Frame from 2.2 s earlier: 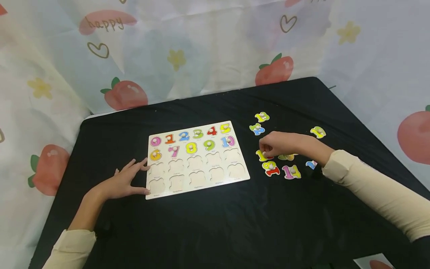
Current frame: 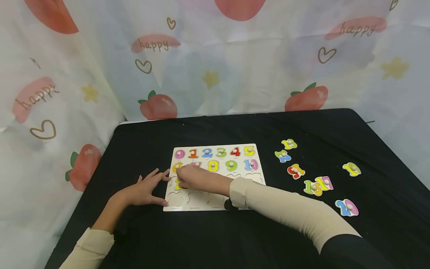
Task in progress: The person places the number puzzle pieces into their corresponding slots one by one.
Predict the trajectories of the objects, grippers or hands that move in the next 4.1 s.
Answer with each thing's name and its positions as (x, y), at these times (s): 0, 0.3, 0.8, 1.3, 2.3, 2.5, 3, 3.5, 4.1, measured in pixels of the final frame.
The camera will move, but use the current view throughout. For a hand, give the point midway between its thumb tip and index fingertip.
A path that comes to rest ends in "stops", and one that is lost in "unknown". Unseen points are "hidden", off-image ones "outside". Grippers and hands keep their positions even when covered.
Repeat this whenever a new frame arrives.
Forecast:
green and blue number 12 piece: (283, 156) (283, 156) (283, 156) (283, 156) (283, 156) (283, 156) (282, 156) (247, 171) (198, 181)
right hand: (189, 183) (183, 183) (185, 184) (226, 181) (321, 170) (311, 165) (289, 155) (254, 171) (204, 180)

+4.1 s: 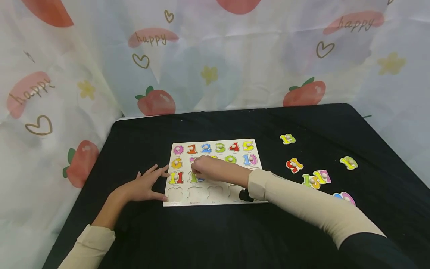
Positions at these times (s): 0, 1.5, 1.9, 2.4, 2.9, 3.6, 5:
yellow and green number 13 piece: (288, 139) hidden (231, 172) (216, 177) stops

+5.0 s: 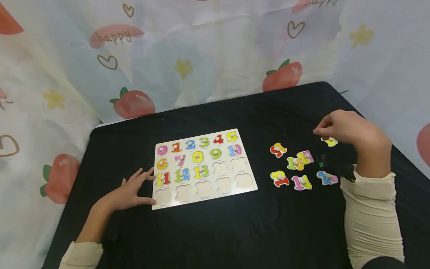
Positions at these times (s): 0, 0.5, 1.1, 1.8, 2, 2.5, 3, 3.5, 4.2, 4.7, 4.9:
pink and yellow number 14 piece: (302, 182) (302, 182) (302, 182) (290, 180) (258, 176) (223, 169) (220, 167) stops
orange and red number 15 piece: (278, 149) (278, 149) (278, 149) (278, 149) (278, 149) (278, 149) (278, 149) (275, 152) (243, 165) (237, 165) (237, 164)
right hand: (323, 134) (323, 135) (305, 156) (296, 180) (266, 176) (230, 168) (227, 168) (280, 148) (250, 165) (245, 164) (246, 164)

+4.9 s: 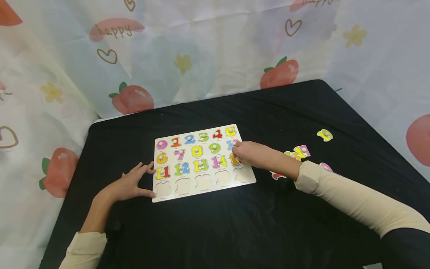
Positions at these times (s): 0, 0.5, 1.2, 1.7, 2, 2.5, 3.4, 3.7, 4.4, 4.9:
green and orange number 16 piece: (292, 155) (292, 155) (292, 155) (290, 155) (258, 157) (173, 187) (163, 187) stops
yellow and pink number 17 piece: (302, 151) (302, 151) (302, 151) (302, 151) (302, 151) (302, 151) (302, 151) (302, 151) (287, 148) (203, 186)
right hand: (245, 159) (244, 159) (305, 145) (295, 157) (265, 159) (180, 184) (188, 184) (249, 159) (290, 147) (212, 183)

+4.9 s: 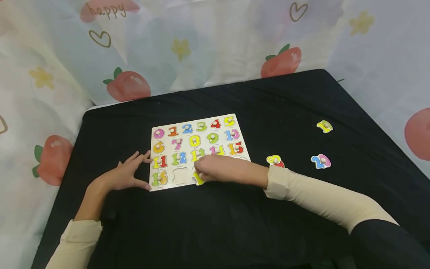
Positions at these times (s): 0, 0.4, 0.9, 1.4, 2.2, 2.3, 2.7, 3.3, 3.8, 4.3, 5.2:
yellow and pink number 17 piece: (200, 178) (181, 175) stops
red and yellow number 18 piece: (275, 161) (275, 161) (275, 161) (275, 161) (250, 157) (247, 158) (231, 161) (206, 171) (200, 171) stops
right hand: (210, 175) (189, 174) (202, 170) (275, 159) (260, 157) (256, 157) (240, 162) (215, 171) (207, 173) (246, 154) (329, 124)

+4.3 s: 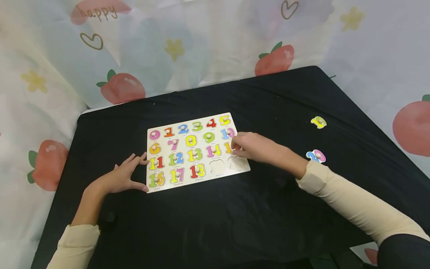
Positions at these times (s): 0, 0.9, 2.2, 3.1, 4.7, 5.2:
yellow and green number 19 piece: (318, 122) (315, 121) (258, 139) (231, 166) (217, 168) (217, 168)
right hand: (242, 152) (323, 120) (267, 138) (240, 164) (253, 158) (316, 160)

